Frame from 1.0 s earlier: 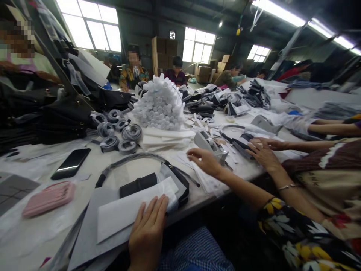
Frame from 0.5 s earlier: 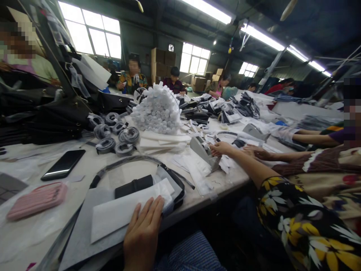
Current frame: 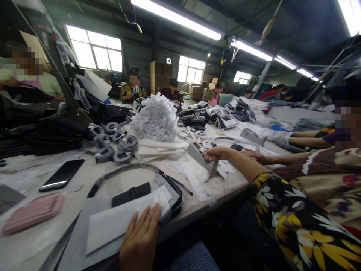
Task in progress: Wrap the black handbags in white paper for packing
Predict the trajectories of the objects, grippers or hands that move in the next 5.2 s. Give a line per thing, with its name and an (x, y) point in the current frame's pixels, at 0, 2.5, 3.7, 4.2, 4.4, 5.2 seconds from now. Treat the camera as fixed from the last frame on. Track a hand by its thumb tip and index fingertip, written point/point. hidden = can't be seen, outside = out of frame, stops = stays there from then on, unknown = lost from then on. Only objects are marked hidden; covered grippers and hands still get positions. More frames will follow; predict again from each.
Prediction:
right hand: (202, 151)/(204, 155) (192, 208)/(199, 210) unknown

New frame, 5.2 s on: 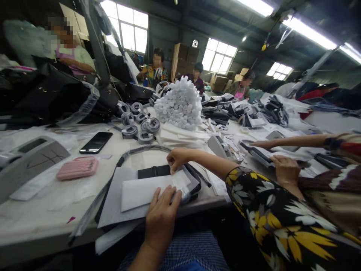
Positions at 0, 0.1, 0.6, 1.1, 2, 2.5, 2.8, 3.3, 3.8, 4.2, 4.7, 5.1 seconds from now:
black handbag with white paper wrapping: (151, 190) (151, 190) (151, 190) (154, 190) (154, 184) (153, 175) (154, 174) (153, 173) stops
translucent white paper strip: hidden hidden hidden hidden hidden hidden (213, 177) (193, 182) (183, 191) (186, 189) (183, 184) (185, 189)
left hand: (175, 200)/(181, 192) (174, 200)/(180, 192) (163, 207)/(175, 193) (135, 214)/(149, 197) (137, 219)/(143, 196) (132, 203)/(135, 185) (132, 202)/(135, 184) (132, 200)/(132, 180) (132, 200)/(133, 180) (129, 199)/(127, 178) stops
right hand: (171, 174)/(173, 165) (171, 166)/(170, 160) (174, 185)/(166, 165) (178, 191)/(178, 196) (158, 223)/(158, 219) (212, 177)/(209, 168) (214, 169)/(212, 170) (192, 213)/(186, 213) (194, 171)/(188, 162) (185, 170)/(181, 160) (180, 150)/(180, 153) (177, 179)/(178, 164)

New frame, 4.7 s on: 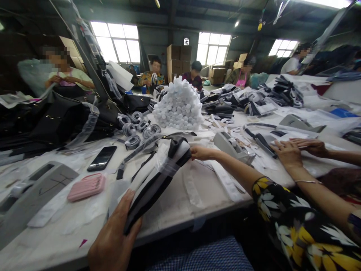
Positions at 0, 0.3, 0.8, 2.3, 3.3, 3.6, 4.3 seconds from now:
black handbag with white paper wrapping: (155, 181) (156, 181) (149, 170) (158, 201) (162, 200) (163, 196) (167, 196)
translucent white paper strip: (192, 190) (194, 196) hidden hidden (128, 176) (137, 209) (157, 222)
left hand: (135, 214)/(129, 193) (136, 214)/(130, 194) (136, 205)/(125, 186) (157, 231)/(169, 213) (160, 237)/(172, 215) (160, 234)/(164, 215) (154, 235)/(153, 223)
right hand: (184, 154)/(185, 156) (184, 185)/(184, 169) (141, 211)/(141, 186) unknown

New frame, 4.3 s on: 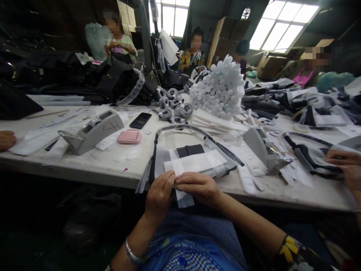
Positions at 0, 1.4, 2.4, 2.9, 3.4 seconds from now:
translucent white paper strip: (180, 176) (176, 165) (175, 170) (175, 170) (177, 173)
left hand: (174, 184)/(176, 176) (173, 185)/(180, 176) (174, 186)/(183, 177) stops
right hand: (187, 192)/(177, 190) (178, 169)/(173, 162) (191, 199)/(181, 198) (183, 211)/(176, 209) (186, 200)/(176, 201)

